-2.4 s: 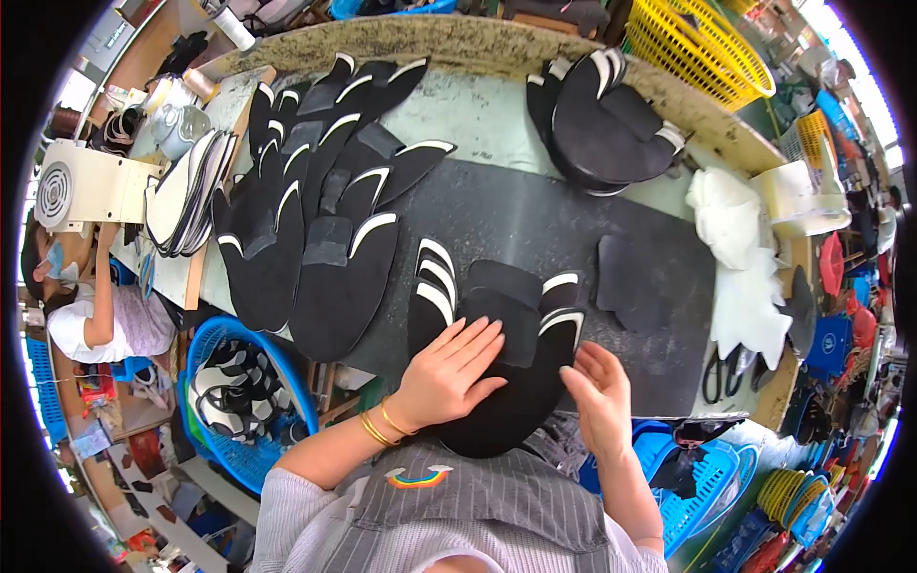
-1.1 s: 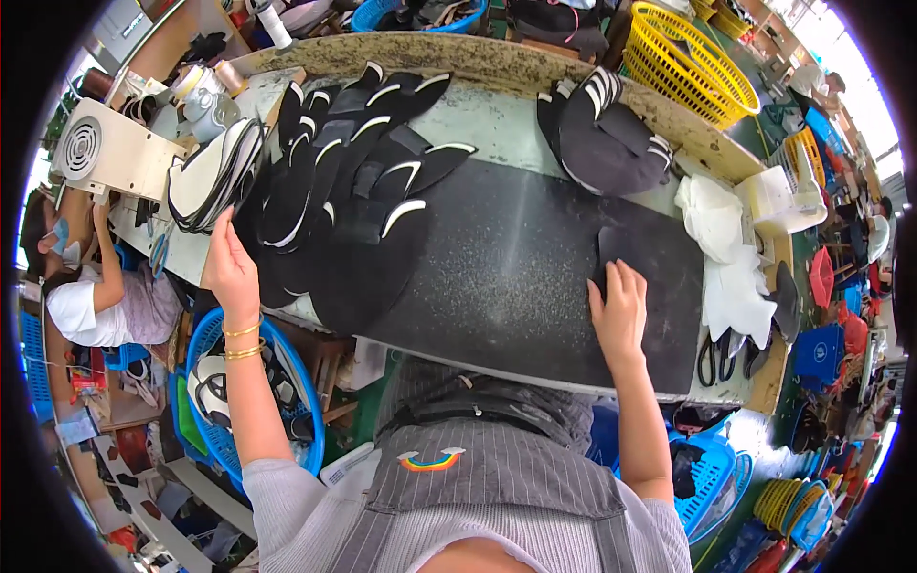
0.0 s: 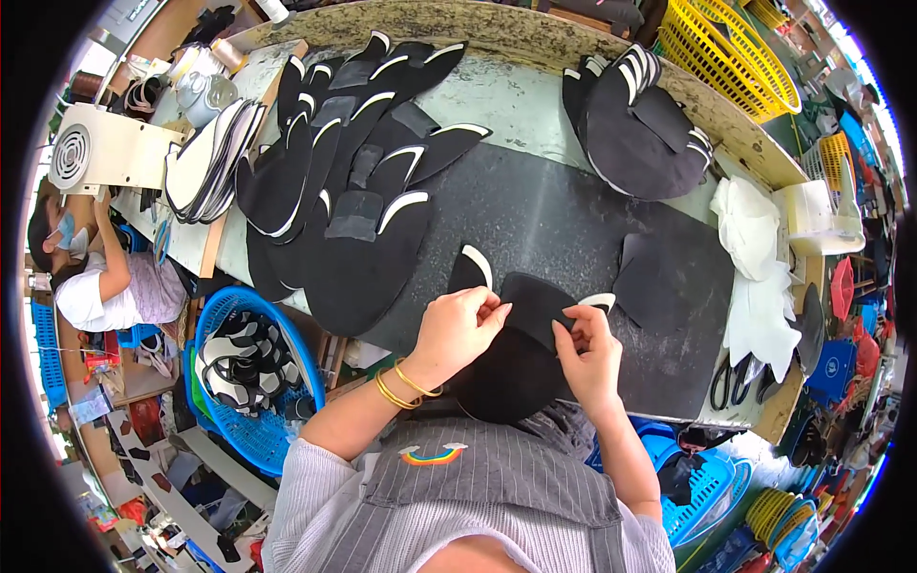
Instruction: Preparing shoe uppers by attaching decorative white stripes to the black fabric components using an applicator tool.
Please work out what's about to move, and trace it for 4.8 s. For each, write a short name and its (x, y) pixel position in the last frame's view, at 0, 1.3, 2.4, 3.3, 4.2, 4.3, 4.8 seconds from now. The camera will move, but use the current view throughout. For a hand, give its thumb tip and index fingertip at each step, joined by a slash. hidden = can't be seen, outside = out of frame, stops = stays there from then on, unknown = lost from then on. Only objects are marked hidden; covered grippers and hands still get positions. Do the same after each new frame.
black shoe upper with white stripes: (355, 282) (355, 282) (331, 240) (519, 362) (508, 378) stops
small black fabric patch: hidden hidden (698, 316) (681, 329) (534, 328) (534, 325) (539, 331)
left hand: (509, 309)/(497, 309) (502, 319)/(487, 320) (294, 297)/(297, 272) (491, 442)/(510, 423) (508, 330)/(489, 335) (508, 328)/(488, 336) (523, 384)/(539, 333)
right hand: (556, 326)/(568, 312) (550, 330)/(574, 315) (717, 323)/(724, 303) (689, 345)/(700, 329) (557, 335)/(563, 344) stops

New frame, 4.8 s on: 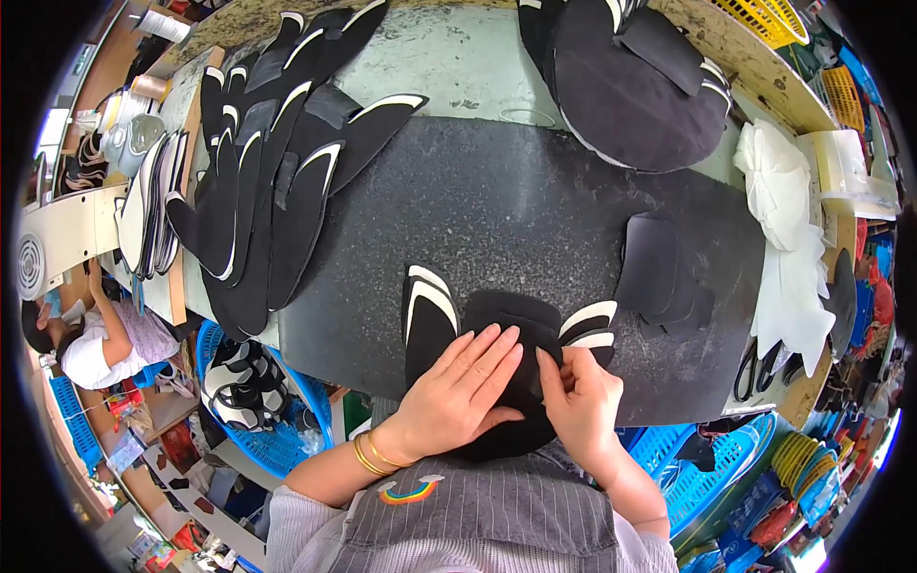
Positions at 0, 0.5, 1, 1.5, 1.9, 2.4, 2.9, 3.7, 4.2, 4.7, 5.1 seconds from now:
black shoe upper with white stripes: (215, 232) (215, 232) (216, 207) (132, 220) (505, 437) (483, 443) (483, 443) (483, 443) (483, 443) (483, 443) hidden
black shoe upper with white stripes: hidden hidden hidden hidden (227, 238) (227, 238) (227, 238) (227, 238) (239, 221) (138, 258) (485, 431)
small black fabric patch: (651, 265) (671, 245) (673, 247) (689, 279) (627, 362) (524, 360) (520, 367) (520, 369) (539, 326) (539, 326) hidden
small black fabric patch: hidden hidden hidden hidden hidden (657, 269) (657, 269) (657, 269) (648, 255) (690, 298) (639, 396)
left hand: (511, 409)/(522, 356) (384, 311)/(366, 282) (250, 219)/(223, 224) (155, 283)/(137, 272) (482, 489)/(484, 438) (484, 360)/(472, 363) (483, 365)/(469, 369) (517, 423)/(520, 361) (265, 248)/(224, 240) (160, 307)/(132, 297) (502, 502)/(501, 441)
right hand: (540, 356)/(556, 364) (665, 275)/(694, 266) (681, 265)/(689, 256) (704, 313)/(707, 291) (643, 382)/(649, 359) (544, 365)/(557, 371) (542, 368)/(554, 376) (580, 353)/(600, 371) (658, 246)/(672, 228) (689, 288)/(694, 267) (661, 390)/(674, 379)

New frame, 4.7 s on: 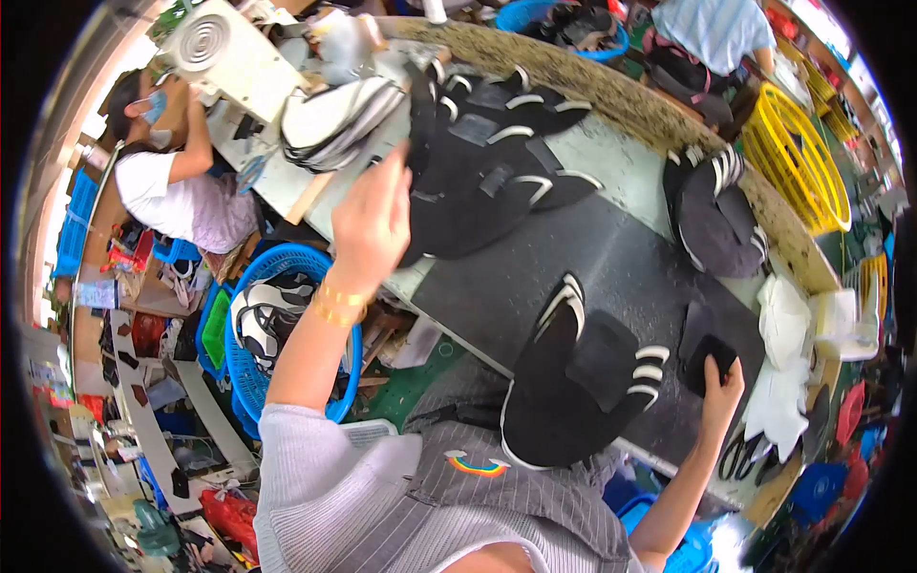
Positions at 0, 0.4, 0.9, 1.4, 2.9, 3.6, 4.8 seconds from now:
black shoe upper with white stripes: (420, 132) (559, 408) (547, 427) (547, 427) (537, 414) (739, 206) (720, 226)
black shoe upper with white stripes: hidden (440, 158) (440, 158) (440, 158) (440, 158) (440, 158) (571, 379)
small black fabric patch: (709, 364) (676, 400) (590, 381) (586, 381) (573, 367) (772, 180) (742, 208)
left hand: (405, 174)/(403, 147) (557, 468)/(572, 417) (565, 375)/(553, 375) (559, 373)/(548, 373) (580, 365)/(585, 329) (514, 199)/(511, 172) (567, 435)/(581, 414)
right hand: (709, 359)/(714, 348) (687, 405)/(697, 399) (601, 395)/(605, 406) (598, 393)/(605, 405) (600, 425)/(622, 403) (773, 235)/(775, 225) (671, 358)/(680, 346)

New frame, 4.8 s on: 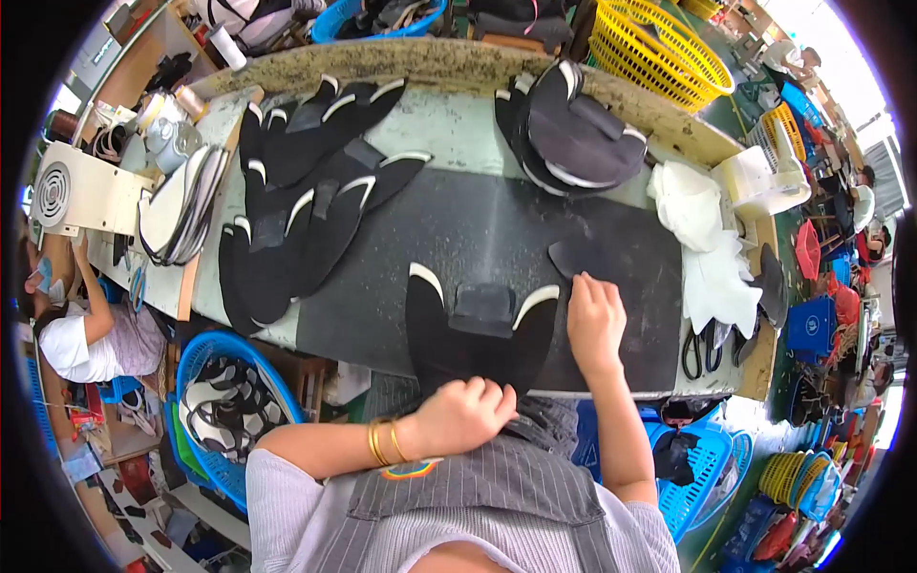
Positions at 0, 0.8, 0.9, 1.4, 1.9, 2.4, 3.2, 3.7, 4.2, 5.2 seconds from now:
black shoe upper with white stripes: (269, 282) (269, 282) (269, 282) (269, 282) (269, 282) (269, 282) (286, 235) (477, 405) (481, 389) (481, 389)
small black fabric patch: (576, 261) (491, 313) (492, 314) (494, 315) (492, 315) (494, 302) stops
small black fabric patch: hidden hidden hidden (588, 263) (588, 263) (583, 267) (637, 304) (515, 360) (509, 344) (514, 349)
left hand: (498, 413)/(501, 388) (463, 317)/(453, 323) (464, 315)/(453, 324) (469, 314)/(454, 330) (474, 341)/(485, 314) (410, 300)/(404, 272) (307, 298)/(294, 254) (491, 358)/(487, 352) (484, 338)/(468, 347) (504, 402)/(512, 341)
right hand: (579, 293)/(583, 277) (515, 314)/(522, 321) (513, 314)/(524, 324) (514, 319)/(526, 329) (510, 327)/(525, 330) (596, 294)/(601, 267) (635, 313)/(641, 301) (516, 364)/(520, 354) (524, 348)/(531, 356) (520, 348)/(534, 355)

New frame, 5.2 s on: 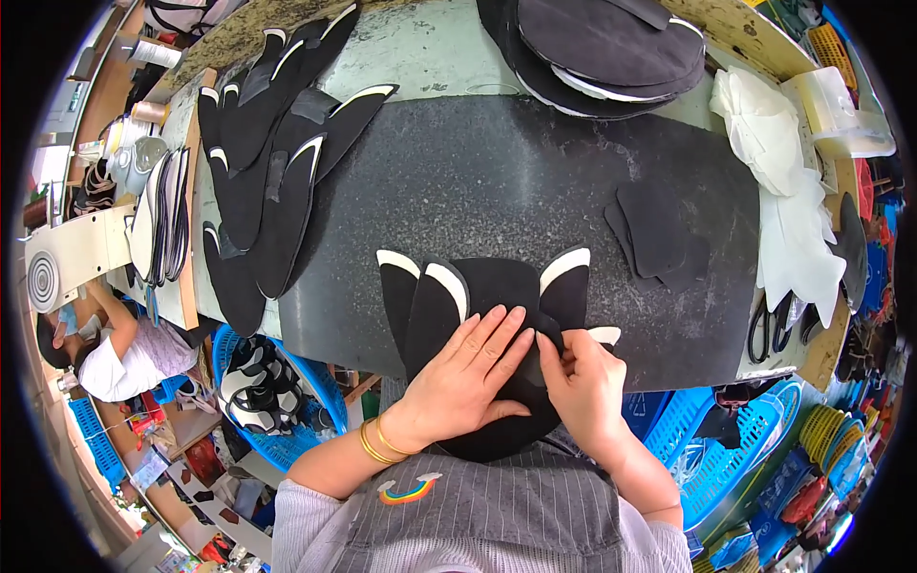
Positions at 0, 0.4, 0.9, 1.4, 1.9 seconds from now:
black shoe upper with white stripes: (246, 132) (246, 132) (252, 108) (186, 113) (334, 359)
small black fabric patch: (527, 351) (513, 328) (513, 328) (513, 328) hidden
small black fabric patch: (656, 226) (666, 227) (689, 243) (660, 254) (693, 297)
left hand: (522, 406)/(528, 334) (364, 256)/(356, 236) (250, 143)/(242, 136) (124, 151)/(128, 138) (232, 313)/(203, 246)
right hand: (540, 341)/(558, 350) (674, 236)/(697, 222) (718, 268)/(724, 248) (689, 274)/(691, 257) (728, 315)/(731, 289)

